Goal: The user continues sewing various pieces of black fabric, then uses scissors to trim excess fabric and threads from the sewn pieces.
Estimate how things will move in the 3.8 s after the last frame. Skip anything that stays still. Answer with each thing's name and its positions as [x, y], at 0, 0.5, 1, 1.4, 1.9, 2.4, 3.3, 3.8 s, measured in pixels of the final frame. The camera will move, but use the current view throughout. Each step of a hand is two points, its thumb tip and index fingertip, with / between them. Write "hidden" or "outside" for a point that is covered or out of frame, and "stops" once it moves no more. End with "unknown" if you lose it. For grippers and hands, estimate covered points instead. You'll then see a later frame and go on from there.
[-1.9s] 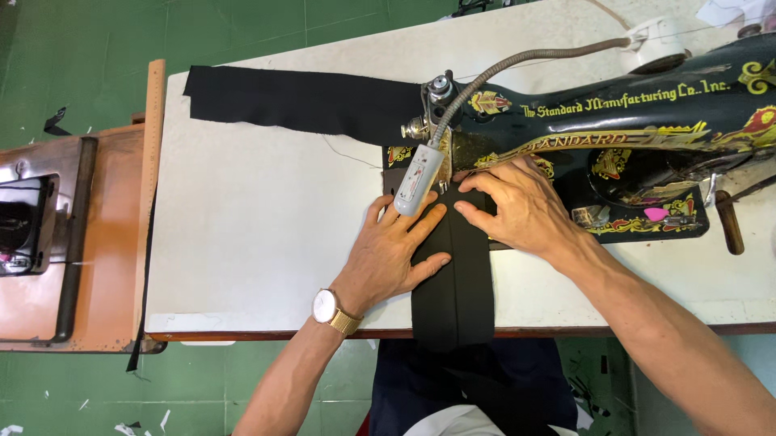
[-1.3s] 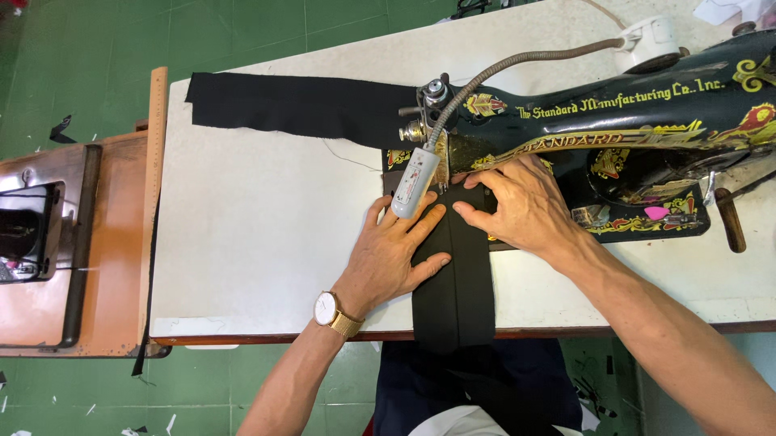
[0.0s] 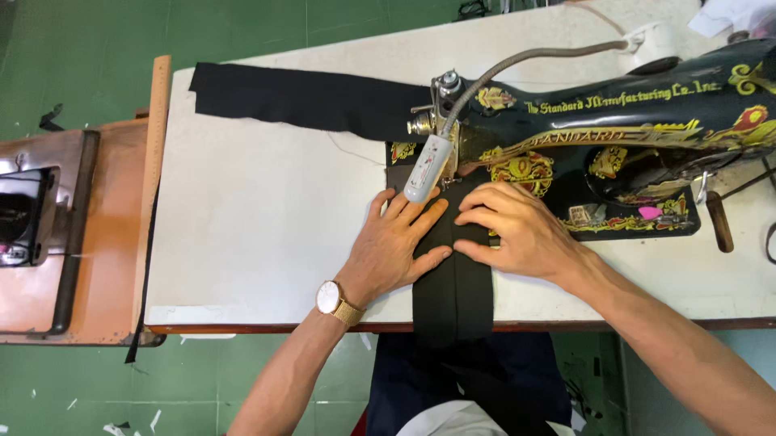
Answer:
left hand: [449, 250]/[445, 205] [448, 251]/[441, 208] [450, 248]/[446, 208] [450, 248]/[450, 212] [447, 242]/[448, 210] [447, 241]/[449, 211] [450, 242]/[445, 213] [447, 238]/[444, 223]
right hand: [460, 237]/[464, 223] [458, 240]/[462, 223] [460, 239]/[465, 220] [482, 234]/[483, 218] [699, 184]/[657, 211] [461, 249]/[467, 233] [466, 244]/[472, 223] [464, 242]/[464, 232]

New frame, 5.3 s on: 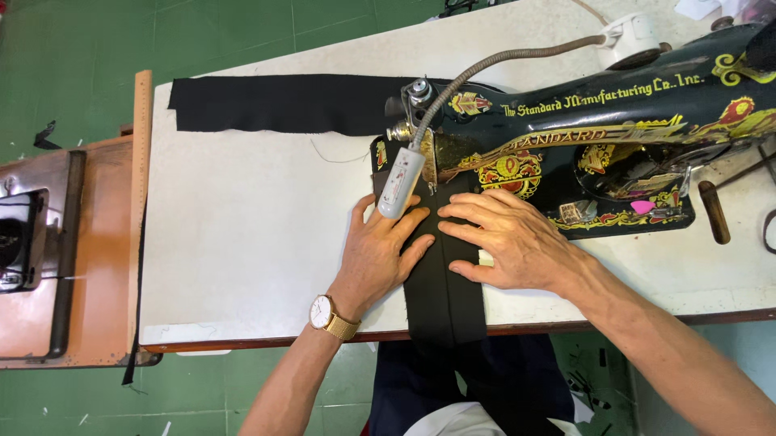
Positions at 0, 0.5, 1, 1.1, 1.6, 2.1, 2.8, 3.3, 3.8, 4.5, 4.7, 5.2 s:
long black fabric strip with centre seam: [445, 269] [446, 265] [445, 264] [443, 261] [443, 259] [444, 257] [445, 255] [443, 252] [441, 245] stops
left hand: [434, 238]/[427, 212] [440, 250]/[431, 227] [435, 242]/[429, 220] [432, 241]/[431, 230] [436, 243]/[431, 220] [435, 245]/[431, 227] [435, 244]/[431, 226] [434, 240]/[433, 230] [433, 238]/[431, 219] stops

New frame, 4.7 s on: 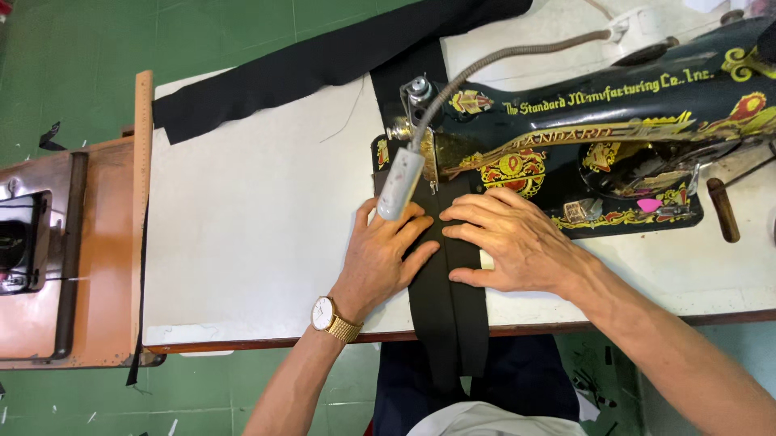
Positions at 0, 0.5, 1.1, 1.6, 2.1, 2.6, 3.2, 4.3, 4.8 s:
long black fabric strip with centre seam: [444, 242] [442, 244] [443, 243] [441, 237] [441, 232] [442, 234] [441, 232] [440, 228] [440, 224]

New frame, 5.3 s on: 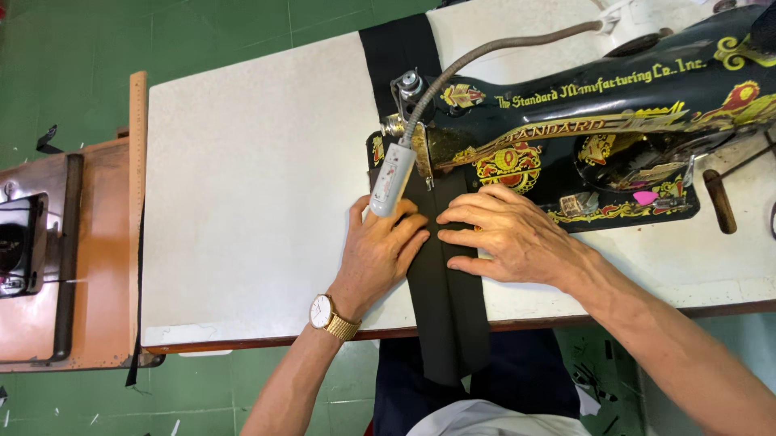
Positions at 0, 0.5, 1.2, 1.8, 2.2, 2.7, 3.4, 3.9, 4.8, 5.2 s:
long black fabric strip with centre seam: [434, 216] [434, 212] [432, 208] [435, 206] [433, 205] [434, 202] [434, 202] [434, 198] stops

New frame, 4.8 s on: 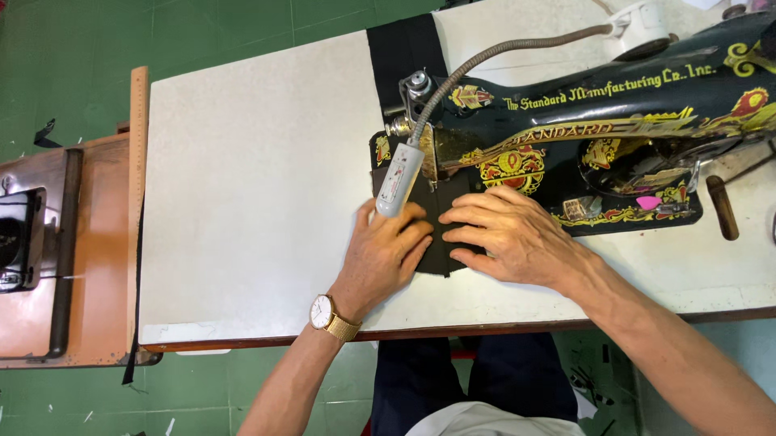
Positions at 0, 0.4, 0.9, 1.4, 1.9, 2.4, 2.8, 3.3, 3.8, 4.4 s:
long black fabric strip with centre seam: [435, 196] [433, 195] [435, 189] [435, 190] [434, 186] [432, 184] [432, 182] [429, 173] [414, 67] [414, 60]
left hand: [433, 239]/[428, 223] [437, 242]/[430, 221] [430, 241]/[435, 232] [430, 242]/[438, 230] [428, 242]/[436, 231] [427, 239]/[435, 217] [427, 238]/[432, 210] [427, 237]/[429, 202] [427, 239]/[426, 195] [426, 240]/[424, 193]
right hand: [448, 254]/[450, 240] [451, 256]/[451, 239] [452, 255]/[452, 236] [454, 254]/[453, 231] [456, 255]/[453, 231] [456, 252]/[453, 222] [457, 247]/[452, 217] [457, 245]/[454, 207] [458, 244]/[456, 197] [463, 236]/[470, 205]

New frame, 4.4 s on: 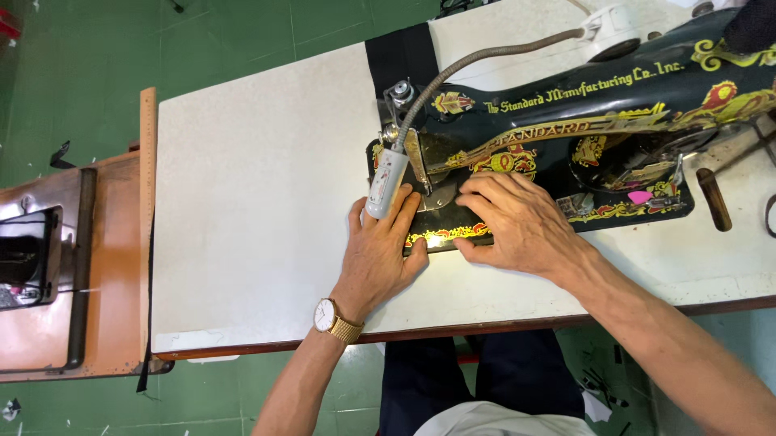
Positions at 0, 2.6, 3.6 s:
long black fabric strip with centre seam: [404, 70] [389, 333] [389, 364]
large tailor's scissors: [770, 216] [720, 295] [430, 413]
left hand: [423, 241]/[419, 197] [365, 388]/[370, 376] outside
right hand: [459, 237]/[464, 206] [726, 355]/[670, 327] [501, 405]/[459, 404]

